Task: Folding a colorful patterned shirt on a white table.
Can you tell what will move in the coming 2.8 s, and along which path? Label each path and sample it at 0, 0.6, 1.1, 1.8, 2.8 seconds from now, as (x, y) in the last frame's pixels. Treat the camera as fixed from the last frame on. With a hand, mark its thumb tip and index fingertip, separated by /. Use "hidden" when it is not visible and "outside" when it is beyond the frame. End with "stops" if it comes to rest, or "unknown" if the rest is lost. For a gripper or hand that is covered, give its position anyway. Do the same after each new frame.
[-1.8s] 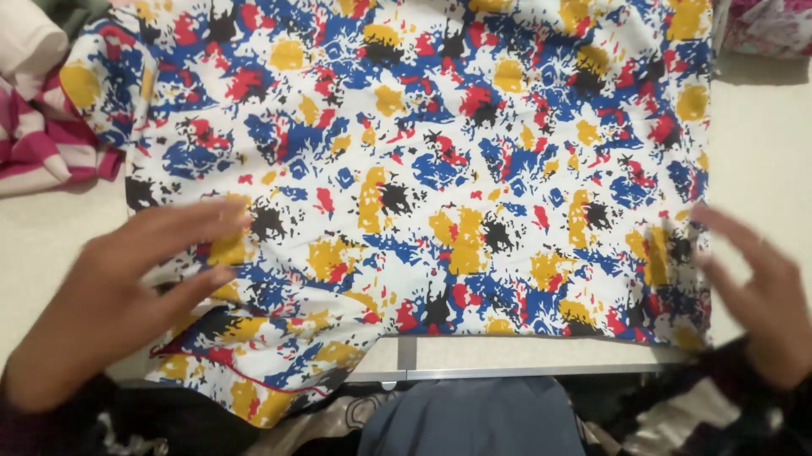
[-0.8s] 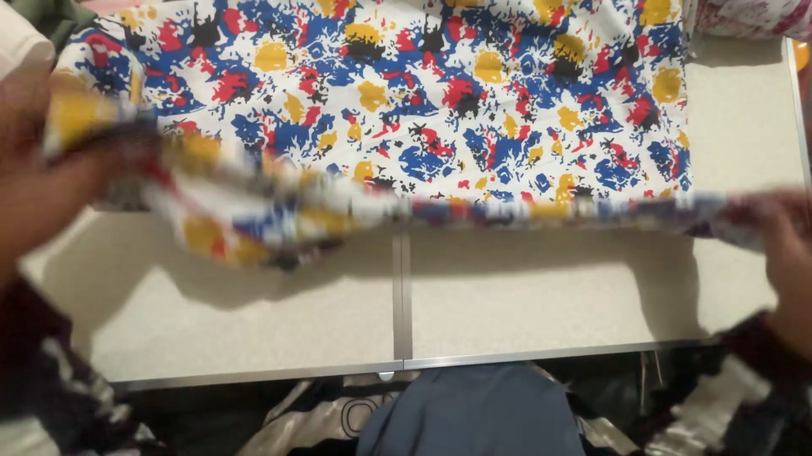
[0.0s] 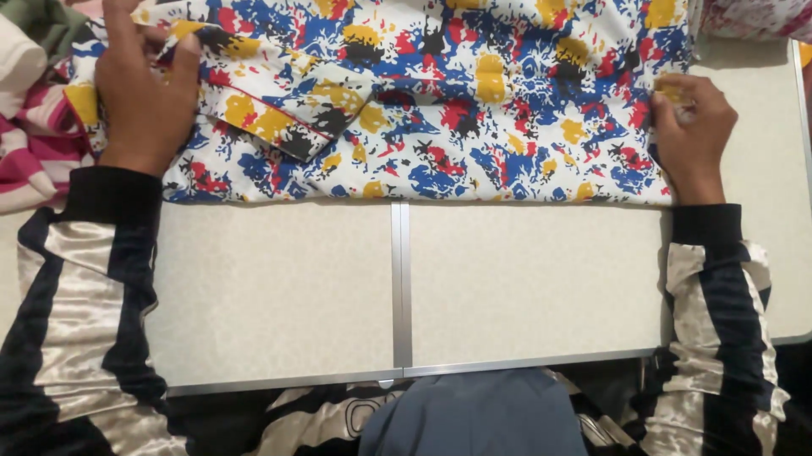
white shirt with blue, red, yellow and black splatter print: (387, 91) (389, 87) (390, 89) (392, 92) (397, 106)
left hand: (186, 45)/outside (121, 17)/outside (208, 148)/(191, 28) (154, 150)/(153, 89) (276, 134)/(264, 80)
right hand: (657, 99)/(660, 82) (660, 97)/(666, 79) (661, 97)/(664, 78) (677, 90)/(682, 79) (647, 131)/(694, 94)

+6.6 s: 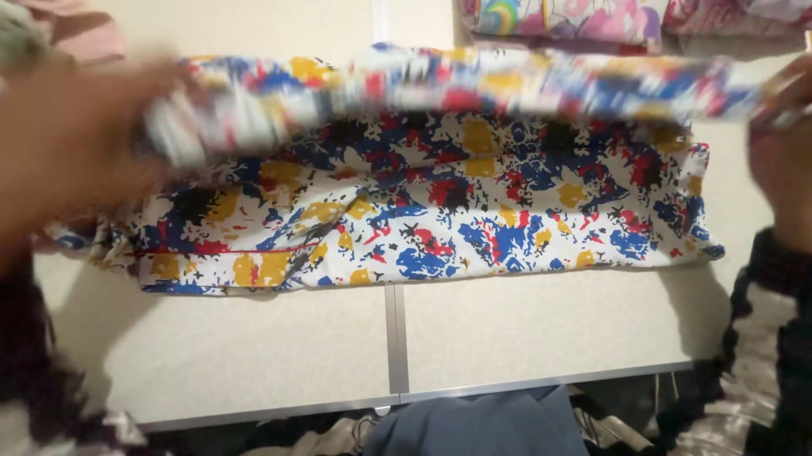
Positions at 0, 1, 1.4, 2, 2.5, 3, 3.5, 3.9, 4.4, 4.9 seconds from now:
white shirt with blue, red, yellow and black splatter print: (387, 165) (386, 171) (386, 171) (381, 171) (384, 169) (384, 169) (384, 169) (369, 161) stops
right hand: (751, 89)/(762, 82) (706, 100)/(694, 67) (647, 114)/(666, 73) (691, 67)/(694, 80) (730, 65)/(732, 74) (592, 145)/(601, 94) (650, 112)/(681, 68) (426, 198)/(400, 172) (356, 227)/(324, 213) (363, 232)/(313, 209)

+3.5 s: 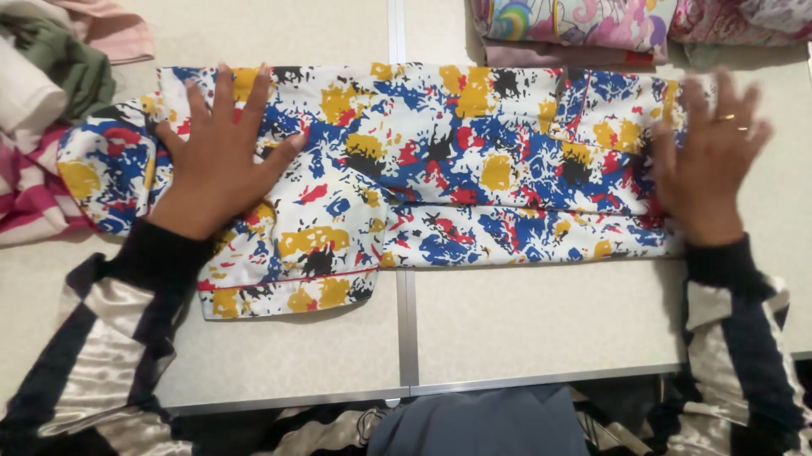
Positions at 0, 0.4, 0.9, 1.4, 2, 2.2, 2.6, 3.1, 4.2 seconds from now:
white shirt with blue, red, yellow and black splatter print: (396, 174) (383, 163) stops
left hand: (296, 137)/(260, 68) (200, 160)/(211, 138) (204, 227)/(226, 196) (211, 264)/(206, 228) (191, 208)/(178, 223) (200, 223)/(188, 233) (160, 224)/(191, 218) (185, 234)/(188, 223) (208, 182)/(187, 124)
right hand: (662, 123)/(695, 79) (438, 202)/(415, 176) (368, 228)/(337, 214) (375, 234)/(326, 209) (384, 215)/(328, 214) (375, 220)/(329, 217) (369, 241)/(330, 237) (378, 241)/(339, 235) (369, 201)/(375, 192)

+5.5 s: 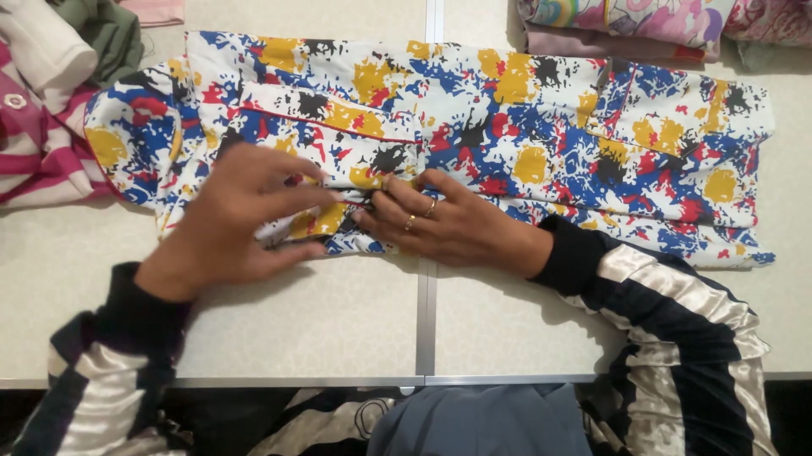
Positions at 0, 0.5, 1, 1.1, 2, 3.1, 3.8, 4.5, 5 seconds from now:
white shirt with blue, red, yellow and black splatter print: (419, 153) (421, 153) (436, 163) stops
left hand: (313, 229)/(326, 183) (325, 202)/(328, 194) (334, 213)/(340, 152) (331, 203)/(335, 134) (346, 205)/(340, 139) (422, 135)/(410, 73) (429, 139)/(424, 97) (431, 137)/(436, 98) (430, 144)/(437, 94)
right hand: (394, 212)/(353, 208) (399, 208)/(359, 231) (397, 242)/(386, 235) (399, 232)/(365, 211) (691, 132)/(709, 93) (471, 154)/(467, 92) unknown

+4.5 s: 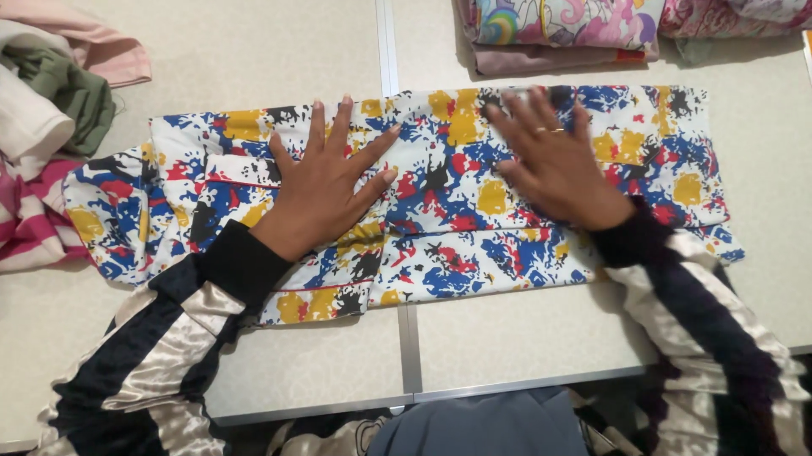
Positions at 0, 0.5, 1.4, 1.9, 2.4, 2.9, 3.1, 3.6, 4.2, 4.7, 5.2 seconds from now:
white shirt with blue, red, yellow and black splatter print: (393, 203) (393, 203) (393, 203) (390, 205) (350, 211) (342, 205) (339, 204) (339, 205) (341, 206) (346, 200) (347, 199)
left hand: (392, 169)/(394, 131) (392, 176)/(395, 128) (390, 176)/(393, 128) (390, 177)/(393, 128) (390, 180)/(392, 133) (387, 178)/(392, 131) (387, 175)/(392, 129) (386, 176)/(391, 129) (388, 172)/(392, 124) (459, 94)/(436, 66) (476, 73)/(466, 69)
right hand: (493, 170)/(482, 119) (623, 122)/(635, 81) (710, 124)/(744, 143) (668, 183)/(714, 153) (605, 190)/(608, 117) (483, 286)/(477, 193) (502, 238)/(479, 199) (508, 304)/(463, 247) (530, 198)/(549, 155) (505, 230)/(500, 170) (511, 249)/(489, 229)

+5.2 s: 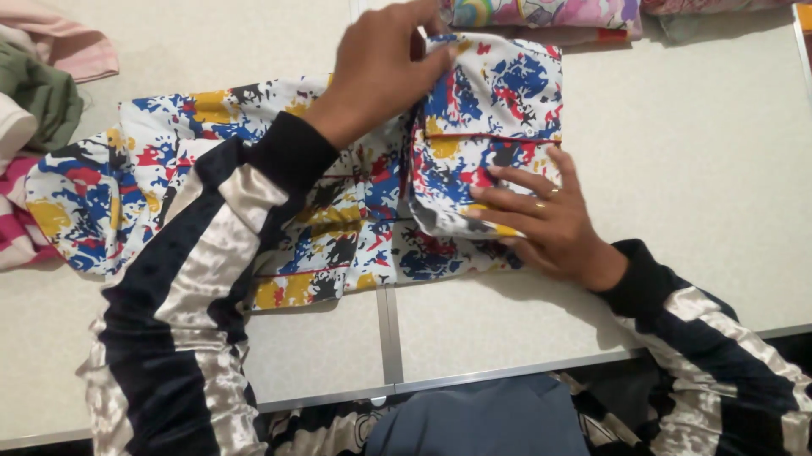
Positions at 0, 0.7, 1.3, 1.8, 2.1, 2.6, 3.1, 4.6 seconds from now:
white shirt with blue, red, yellow and black splatter print: (324, 187) (320, 191) (317, 194) (317, 196) (313, 197) (258, 200) (338, 146) (326, 150)
left hand: (449, 53)/(439, 50) (408, 110)/(385, 85) (469, 193)/(475, 126) (385, 207)/(381, 146) (347, 168)/(344, 119) (266, 202)/(246, 147) (337, 128)/(360, 78) (216, 212)/(247, 184)
right hand: (493, 231)/(471, 212) (492, 287)/(460, 253) (491, 198)/(482, 147) (522, 159)/(540, 166) (497, 120)/(489, 114) (374, 203)/(340, 157) (410, 268)/(395, 203) (436, 193)/(398, 154)

